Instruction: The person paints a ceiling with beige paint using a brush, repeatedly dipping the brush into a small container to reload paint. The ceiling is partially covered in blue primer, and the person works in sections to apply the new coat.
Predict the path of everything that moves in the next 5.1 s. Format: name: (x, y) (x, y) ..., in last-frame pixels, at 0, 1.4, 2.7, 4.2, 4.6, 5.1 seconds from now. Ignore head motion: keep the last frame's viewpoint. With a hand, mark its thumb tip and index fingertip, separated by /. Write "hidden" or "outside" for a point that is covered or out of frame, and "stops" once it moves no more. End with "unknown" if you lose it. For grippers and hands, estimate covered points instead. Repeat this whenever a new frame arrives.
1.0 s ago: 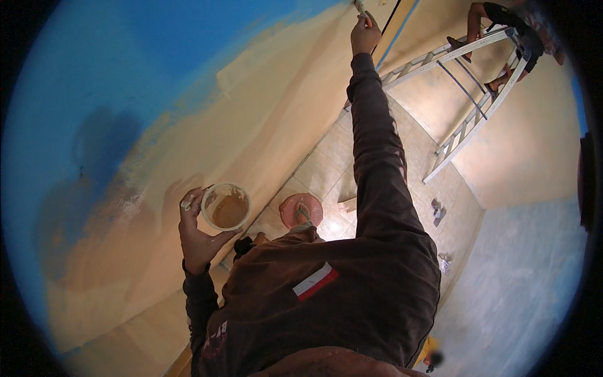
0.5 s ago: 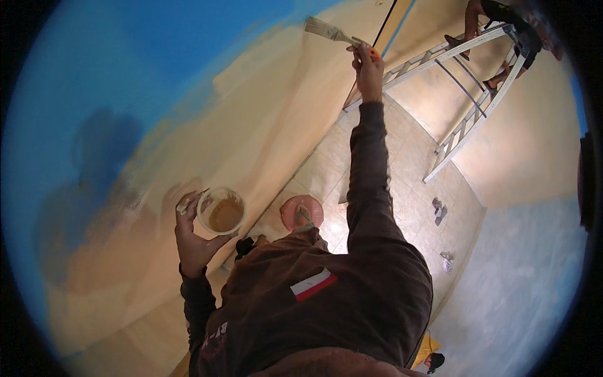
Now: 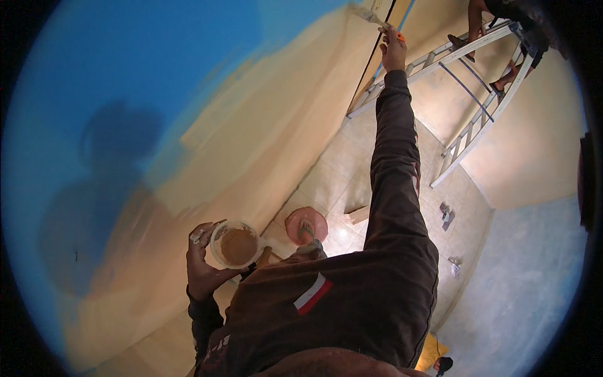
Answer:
paintbrush with orange-tipped handle: (381, 23) (339, 76) (267, 143) (257, 125) (352, 31) (304, 62)
small plastic tub of beige paint: (236, 245) (240, 235) (218, 261) (208, 267) stops
left hand: (250, 271)/(212, 225) (255, 265)/(211, 214) (237, 284)/(186, 244) (227, 287)/(178, 253) stops
right hand: (391, 28)/(385, 26) (338, 90)/(341, 81) (278, 160)/(279, 144) (281, 133)/(270, 130) (370, 35)/(361, 34) (303, 78)/(309, 65)

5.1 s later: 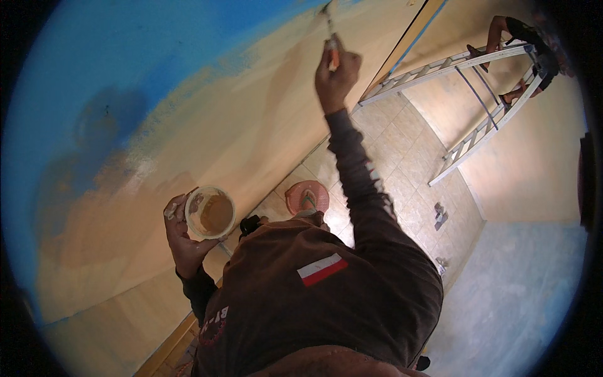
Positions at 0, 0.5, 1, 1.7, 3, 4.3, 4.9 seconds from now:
paintbrush with orange-tipped handle: (332, 34) (242, 119) (308, 42) (264, 86) (334, 42) (328, 48) (316, 62)
left hand: (228, 234)/(185, 196) (230, 237)/(184, 192) (218, 236)/(173, 199) (219, 237)/(173, 200) (218, 237)/(173, 202) (221, 240)/(176, 202) (219, 237)/(178, 202)
right hand: (329, 48)/(336, 37) (251, 138)/(252, 119) (326, 49)/(318, 43) (290, 81)/(283, 77) (349, 46)/(345, 42) (340, 52)/(337, 48) (331, 68)/(329, 63)

